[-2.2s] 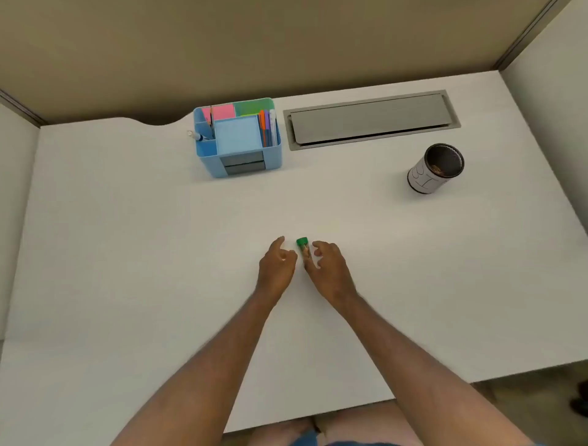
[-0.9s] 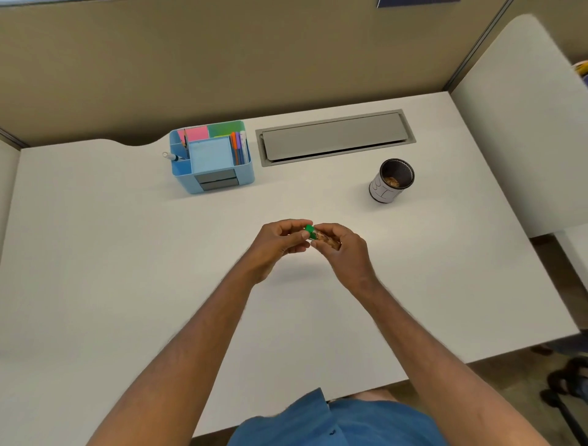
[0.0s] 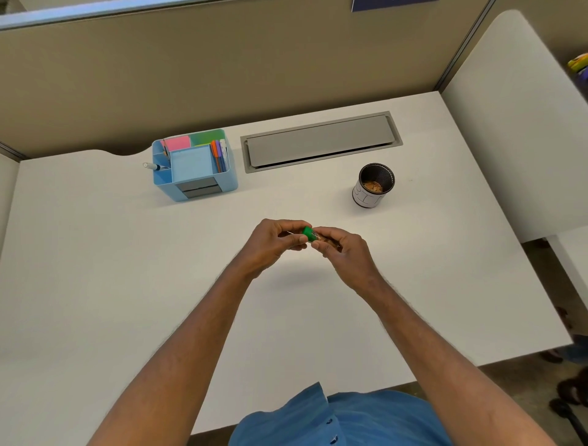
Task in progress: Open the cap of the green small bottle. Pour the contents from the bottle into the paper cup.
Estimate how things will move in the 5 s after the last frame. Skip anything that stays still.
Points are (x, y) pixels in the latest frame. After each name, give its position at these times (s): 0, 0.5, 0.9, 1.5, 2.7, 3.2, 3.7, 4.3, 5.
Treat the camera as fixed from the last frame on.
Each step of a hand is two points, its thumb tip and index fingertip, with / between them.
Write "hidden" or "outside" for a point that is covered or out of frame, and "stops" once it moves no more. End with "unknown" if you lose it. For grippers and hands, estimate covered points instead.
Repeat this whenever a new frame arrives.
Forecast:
small clear bottle: (325, 241) (329, 239) (331, 238) (329, 238) (337, 239) (346, 230) (376, 204) (402, 185) (391, 181)
green bottle cap: (310, 234) (311, 232) (314, 230) (315, 230) (320, 231) (328, 219) (356, 191) (359, 170) (361, 174)
left hand: (303, 237)/(308, 226) (306, 238)/(307, 225) (310, 238)/(312, 222) (312, 238)/(316, 221) (317, 235)/(319, 224) (325, 224)/(329, 213) (354, 193)/(354, 187) (361, 177)/(356, 171) (361, 182)/(358, 172)
right hand: (316, 243)/(313, 230) (318, 242)/(315, 230) (318, 241)/(319, 228) (320, 239)/(319, 229) (325, 243)/(324, 228) (336, 235)/(338, 221) (371, 210)/(376, 195) (395, 188)/(397, 176) (398, 188)/(393, 176)

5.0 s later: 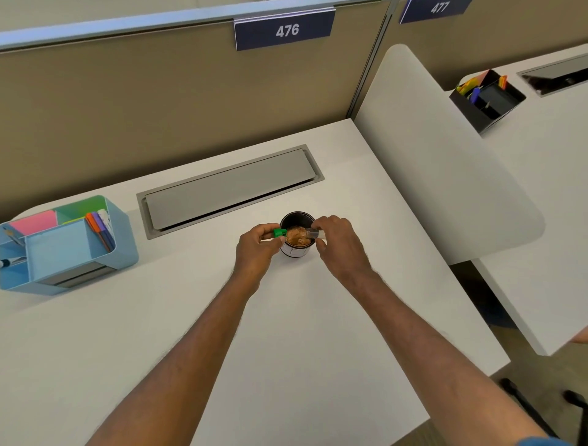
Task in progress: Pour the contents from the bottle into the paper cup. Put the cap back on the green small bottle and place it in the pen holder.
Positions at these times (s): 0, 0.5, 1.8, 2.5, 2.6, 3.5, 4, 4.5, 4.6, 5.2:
small clear bottle: (313, 234) (315, 232) (318, 238) (317, 235) (315, 235) (314, 245) (251, 310) (171, 372) (156, 381) (124, 387)
green bottle cap: (278, 233) (271, 244) (209, 325) (207, 321) (207, 321) (207, 321) (207, 321) (207, 321) (207, 321) (189, 341)
left hand: (280, 240)/(277, 227) (272, 250)/(267, 238) (213, 338)/(208, 324) (302, 250)/(282, 217) (304, 249)/(288, 217) (288, 258)/(270, 237) (251, 313)/(247, 305) (171, 372)/(165, 365) (158, 381)/(152, 373) (134, 388)/(131, 380)
right hand: (322, 241)/(315, 227) (321, 240)/(314, 226) (315, 245)/(314, 231) (319, 244)/(316, 227) (319, 243)/(314, 226) (310, 252)/(315, 246) (252, 320)/(256, 310) (221, 342)/(221, 321) (214, 341)/(212, 313) (176, 357)/(179, 342)

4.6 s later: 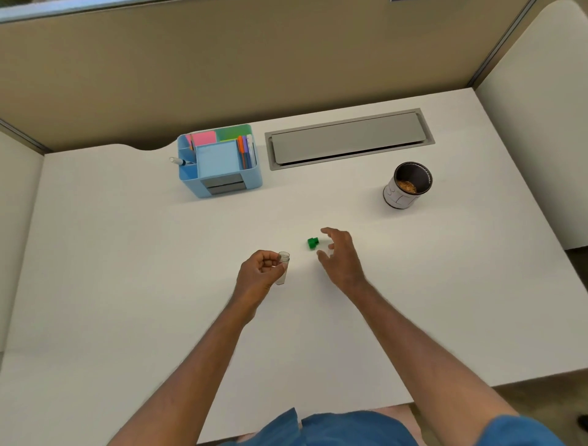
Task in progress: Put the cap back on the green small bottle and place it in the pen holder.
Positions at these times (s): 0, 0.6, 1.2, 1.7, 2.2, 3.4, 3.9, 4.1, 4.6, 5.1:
small clear bottle: (282, 267) (259, 264) (243, 263) (235, 252) (225, 247) (223, 242) (223, 239) (224, 241) (219, 235) (202, 178)
green bottle cap: (313, 243) (302, 249) (262, 253) (250, 246) (240, 242) (241, 235) (241, 232) (243, 234) (237, 229) (222, 170)
left hand: (284, 266)/(280, 260) (267, 266)/(264, 261) (252, 266)/(252, 257) (242, 256)/(243, 245) (232, 251)/(232, 240) (229, 246)/(231, 234) (228, 243)/(229, 231) (229, 243)/(231, 231) (227, 240)/(227, 227) (181, 192)/(177, 185)
right hand: (322, 255)/(323, 233) (295, 256)/(298, 246) (263, 259)/(260, 247) (246, 253)/(245, 242) (235, 249)/(233, 238) (242, 243)/(236, 230) (240, 236)/(239, 227) (240, 236)/(240, 230) (232, 237)/(233, 225) (212, 175)/(215, 164)

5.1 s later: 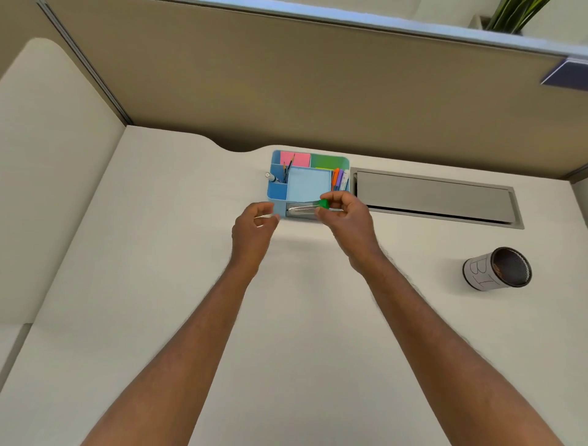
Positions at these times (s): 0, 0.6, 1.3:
small clear bottle: (304, 208) (284, 185) hidden
green bottle cap: (322, 203) (290, 181) (277, 196)
left hand: (275, 213)/(270, 204) (268, 192)/(263, 191) (267, 195)/(263, 192)
right hand: (317, 209)/(322, 197) (285, 188)/(286, 176) (282, 196)/(279, 190)

